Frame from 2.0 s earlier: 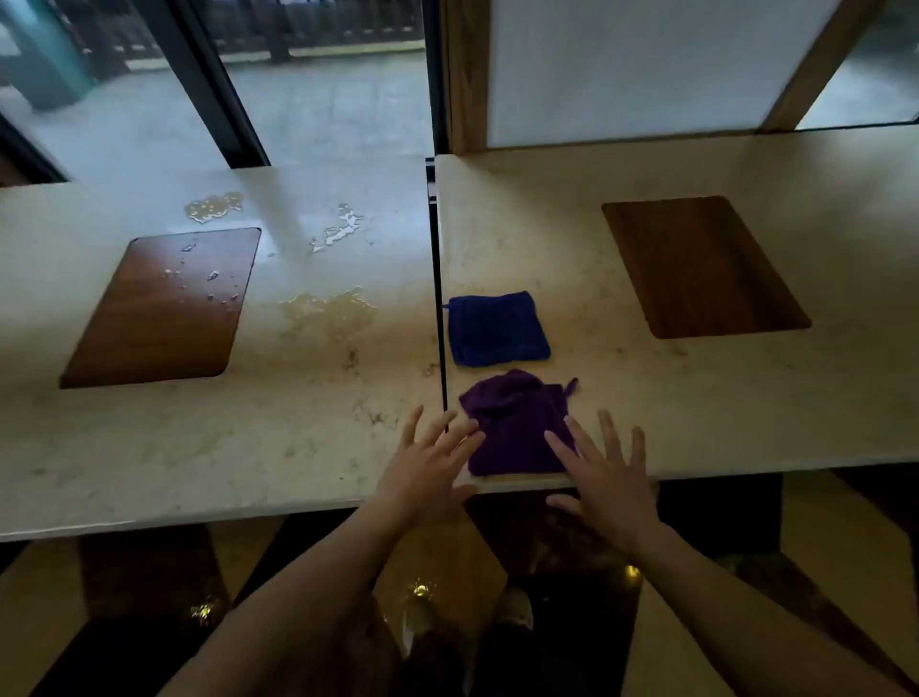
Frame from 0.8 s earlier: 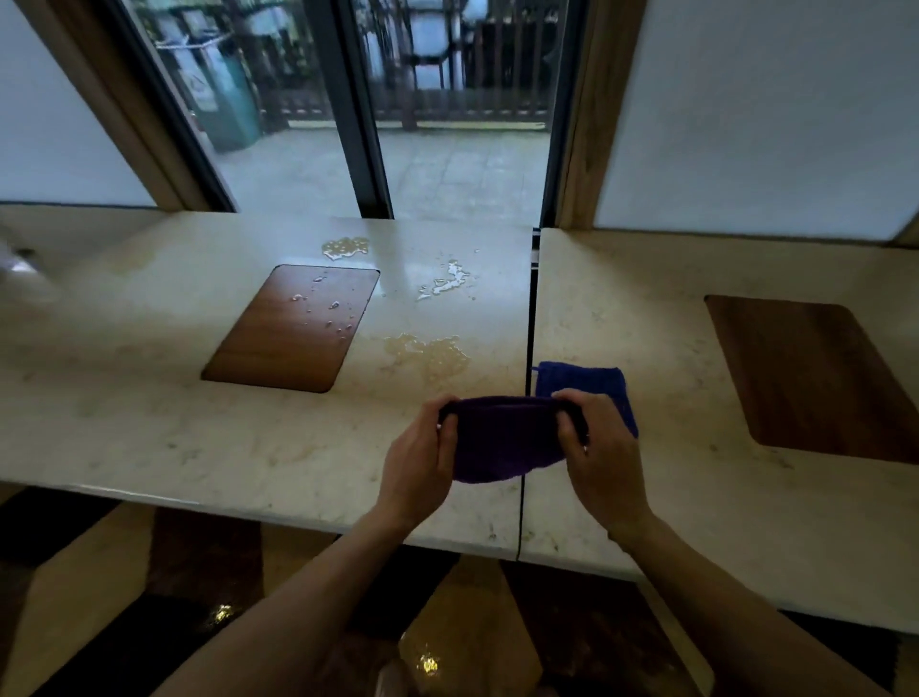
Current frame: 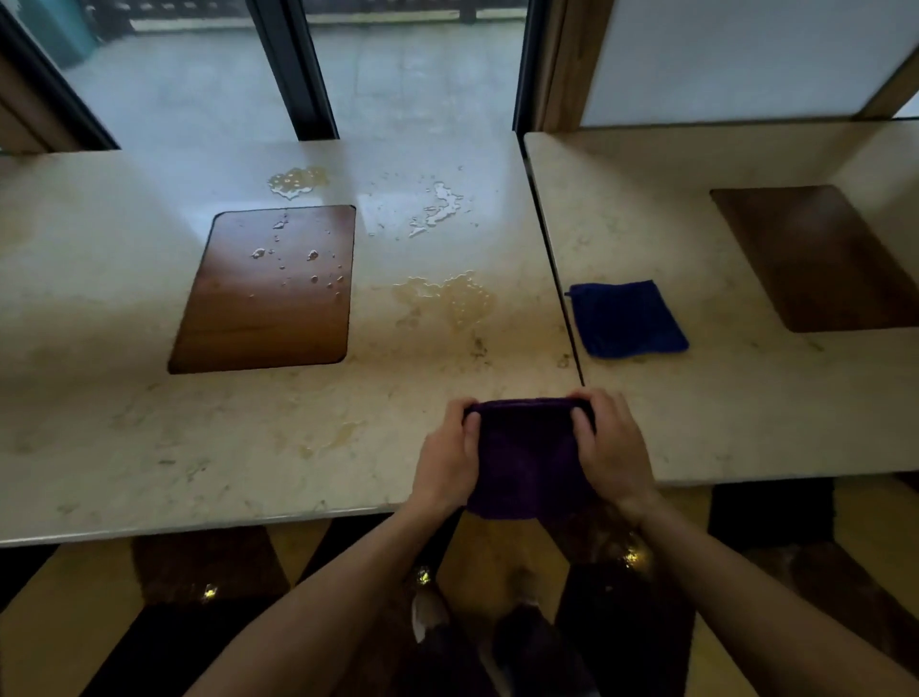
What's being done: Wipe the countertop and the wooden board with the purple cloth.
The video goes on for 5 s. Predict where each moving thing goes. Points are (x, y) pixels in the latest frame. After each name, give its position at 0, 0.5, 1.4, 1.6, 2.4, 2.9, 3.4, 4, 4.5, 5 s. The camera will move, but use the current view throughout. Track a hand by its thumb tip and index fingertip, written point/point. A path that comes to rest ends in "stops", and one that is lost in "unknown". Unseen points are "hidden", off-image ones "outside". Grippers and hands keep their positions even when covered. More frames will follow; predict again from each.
purple cloth: (528, 457) (529, 449) (512, 262) (510, 207) (460, 213) (495, 420) (439, 307) (461, 153) (411, 215) (438, 437)
left hand: (473, 408)/(482, 404) (443, 365)/(433, 356) (340, 288)/(322, 268) (341, 293)/(322, 273) (340, 291)/(321, 272) (338, 287)/(324, 264) (320, 300)/(319, 270) (323, 305)/(321, 275) (320, 300)/(319, 270) (319, 298)/(321, 270)
right hand: (577, 408)/(570, 395) (517, 434)/(530, 403) (470, 257)/(495, 235) (473, 195)/(496, 175) (427, 215)/(429, 192) (451, 402)/(489, 377) (394, 286)/(431, 268) (420, 143)/(438, 131) (376, 224)/(380, 201) (396, 419)/(432, 387)

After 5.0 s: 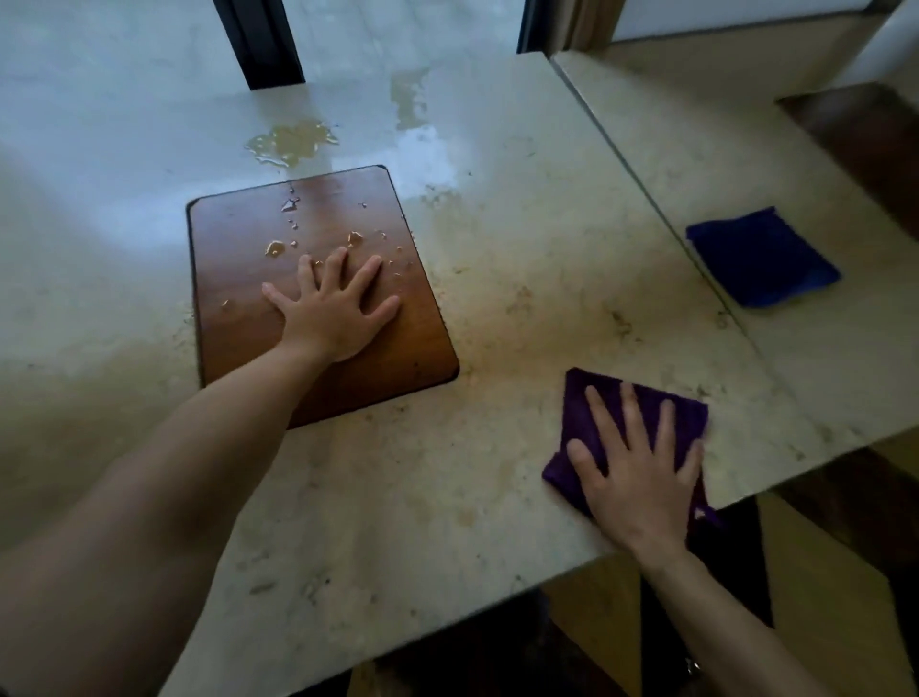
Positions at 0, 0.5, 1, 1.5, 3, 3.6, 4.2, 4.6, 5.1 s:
purple cloth: (629, 448) (499, 406) (449, 120) (383, 105) (405, 322) (361, 104) (311, 207) (404, 461) (318, 503)
left hand: (396, 298)/(377, 260) (370, 306)/(365, 258) (364, 321)/(360, 273) (362, 318)/(359, 268) (163, 332)/(146, 291) (178, 345)/(161, 312) (169, 339)/(146, 295) (166, 339)/(148, 295) (160, 335)/(140, 289)
right hand: (577, 439)/(599, 386) (438, 384)/(468, 337) (402, 109)/(422, 88) (352, 117)/(341, 93) (348, 312)/(380, 274) (323, 99)/(324, 80) (283, 221)/(261, 193) (365, 462)/(374, 405) (276, 448)/(329, 408)

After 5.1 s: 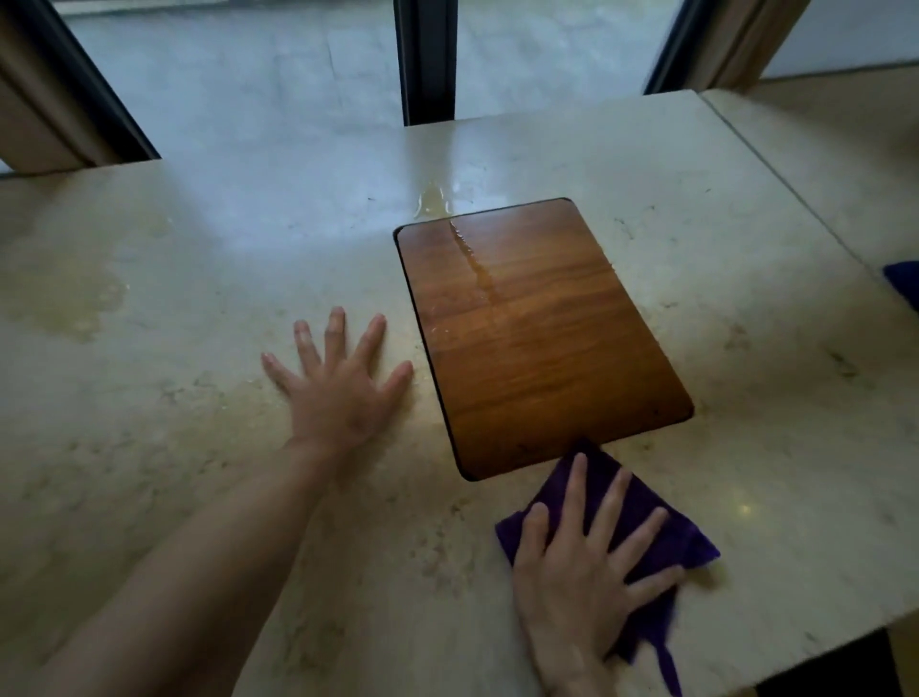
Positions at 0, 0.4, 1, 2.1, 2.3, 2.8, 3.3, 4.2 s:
purple cloth: (603, 546) (524, 234) (432, 169) outside (436, 598) (398, 230) (334, 160) (435, 691)
left hand: (407, 361)/(375, 315) (408, 369)/(379, 323) (409, 373)/(380, 324) (251, 392)/(243, 346) (233, 376)/(225, 328) (239, 385)/(230, 338) (243, 391)/(231, 340) (231, 382)/(225, 334)
right hand: (544, 484)/(591, 445) (474, 214)/(496, 189) (408, 186)/(385, 167) (403, 692)/(428, 613) (376, 576)/(402, 509) (352, 214)/(365, 187) (304, 170)/(289, 151) outside/(389, 619)

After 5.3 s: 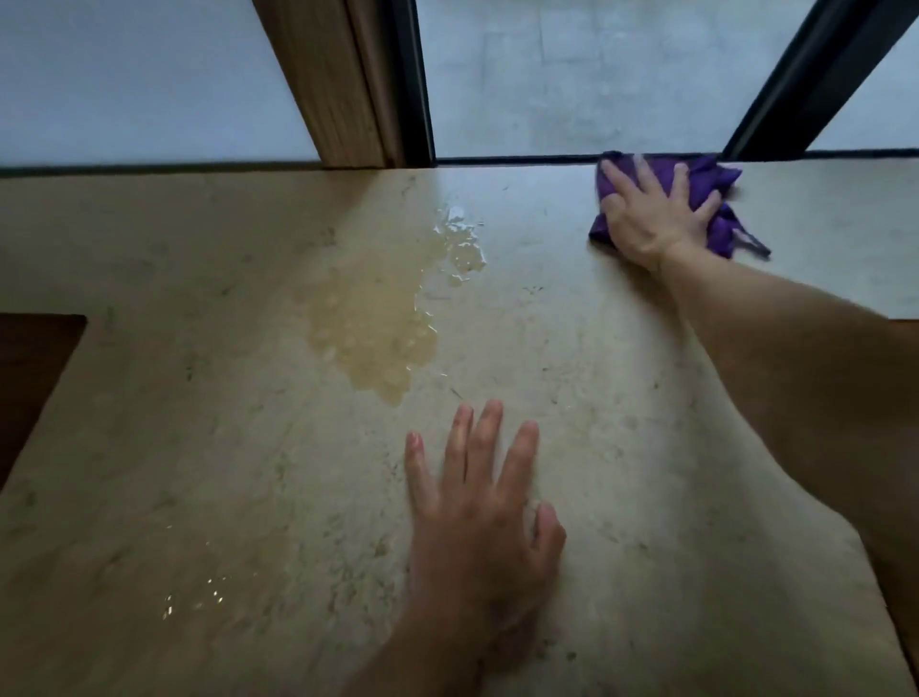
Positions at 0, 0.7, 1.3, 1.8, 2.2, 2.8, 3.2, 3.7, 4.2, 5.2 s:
purple cloth: (666, 205) (643, 505) outside (665, 521) (607, 210) (477, 505) outside outside (507, 350) (321, 584)
left hand: (537, 512)/(522, 430) (519, 503)/(513, 423) (330, 537)/(327, 432) (333, 523)/(322, 422) (343, 535)/(335, 442) (330, 535)/(321, 431) (300, 558)/(303, 467) (224, 460)/(220, 383) (202, 456)/(208, 370) (199, 473)/(208, 394)
right hand: (610, 199)/(606, 169) (576, 554)/(539, 485) outside (589, 454)/(634, 410) (560, 198)/(561, 170) (430, 528)/(389, 471) outside outside (434, 308)/(479, 279) (262, 600)/(244, 533)

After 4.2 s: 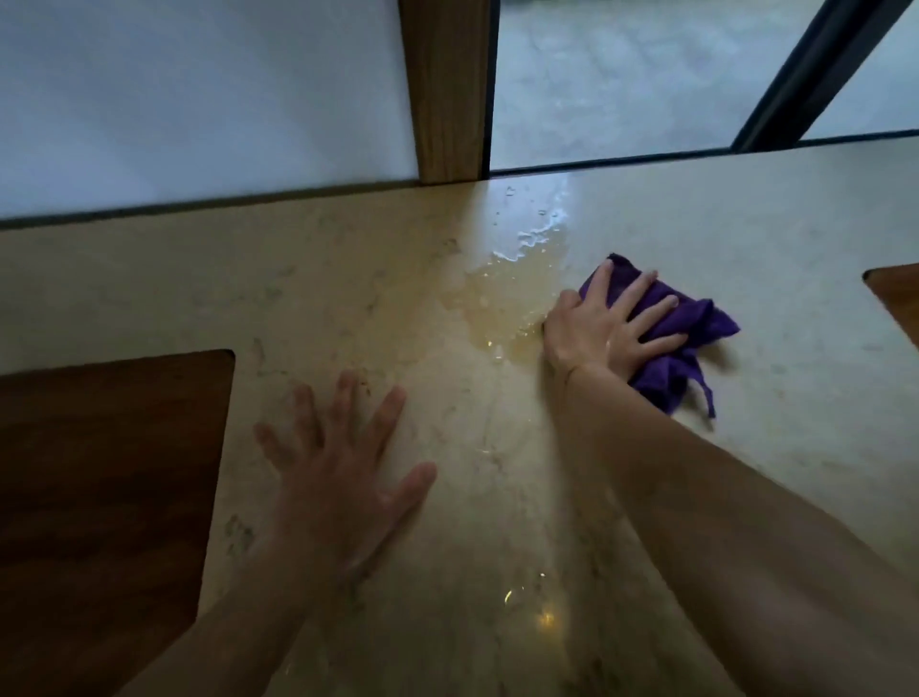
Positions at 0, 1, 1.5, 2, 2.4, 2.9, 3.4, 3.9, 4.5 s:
purple cloth: (653, 328) (606, 548) outside outside (544, 266) (420, 299) outside outside (591, 409)
left hand: (427, 460)/(392, 382) (425, 478)/(396, 406) (319, 601)/(294, 511) (272, 438)/(248, 381) (262, 444)/(234, 379) (271, 447)/(244, 385) outside/(202, 650) (167, 616)/(151, 535) (198, 513)/(184, 447)
right hand: (578, 299)/(608, 270) (543, 578)/(507, 520) outside (489, 614)/(564, 578) (486, 237)/(508, 214) (385, 334)/(349, 304) outside outside (512, 344)/(550, 317)

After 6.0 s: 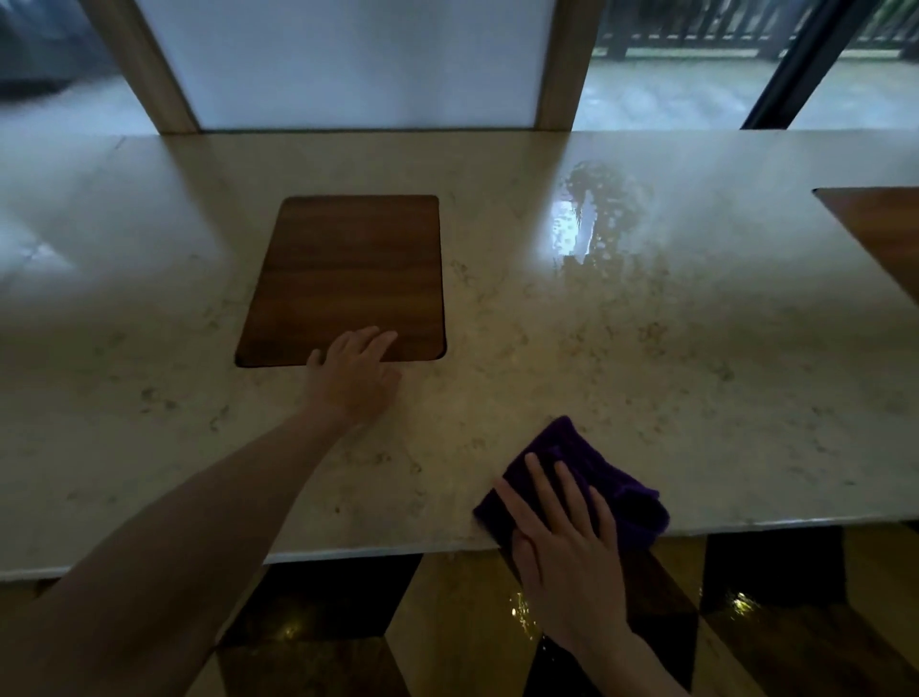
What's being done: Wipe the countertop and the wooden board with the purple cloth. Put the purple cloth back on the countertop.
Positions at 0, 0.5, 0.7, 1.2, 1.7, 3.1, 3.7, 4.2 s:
purple cloth: (572, 500) (585, 358) (587, 262) (519, 160) (488, 285) (527, 493) (553, 498) outside
left hand: (394, 359)/(390, 327) (380, 311)/(370, 278) (381, 321)/(370, 293) (381, 322)/(371, 295) (381, 319)/(370, 286) (498, 525)/(462, 474) (506, 504)/(503, 461) outside
right hand: (521, 533)/(507, 480) (538, 323)/(564, 284) (546, 232)/(584, 217) (488, 153)/(496, 145) (451, 311)/(434, 279) (562, 522)/(579, 459) (611, 499)/(602, 464) outside

